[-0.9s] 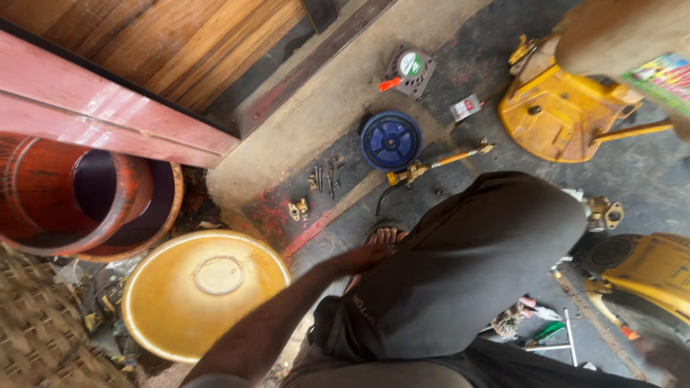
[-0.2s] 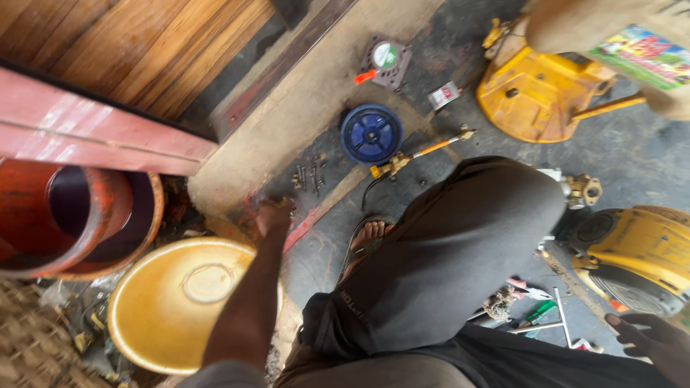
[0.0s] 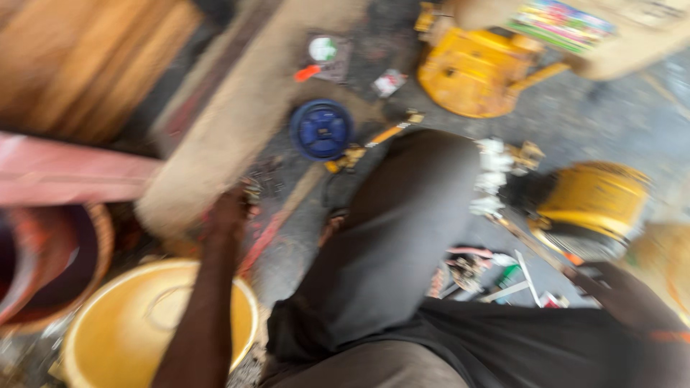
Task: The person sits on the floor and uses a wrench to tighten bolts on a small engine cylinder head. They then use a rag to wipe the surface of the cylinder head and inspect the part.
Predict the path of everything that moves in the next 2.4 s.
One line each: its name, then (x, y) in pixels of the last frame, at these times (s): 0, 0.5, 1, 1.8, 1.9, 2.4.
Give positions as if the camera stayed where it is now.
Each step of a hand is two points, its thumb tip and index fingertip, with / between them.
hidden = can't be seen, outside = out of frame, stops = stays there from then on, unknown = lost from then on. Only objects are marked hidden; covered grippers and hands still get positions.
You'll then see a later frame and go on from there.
small brass pump fitting: (249, 194) (452, 106) (419, 166) (423, 158) (424, 157) (440, 158)
silver metal pump body with brass flange: (492, 172) (492, 172) (492, 172) (499, 174) (501, 174) (508, 177)
left hand: (245, 169)/(254, 180) (453, 89)/(431, 96) (432, 149)/(415, 156) (447, 150)/(418, 143) (449, 148)/(418, 141) (458, 153)/(430, 145)
right hand: (568, 271)/(579, 271) (563, 231)/(542, 213) (462, 189)/(471, 186) (486, 183)/(473, 182) (490, 186)/(476, 185) (488, 193)/(480, 193)

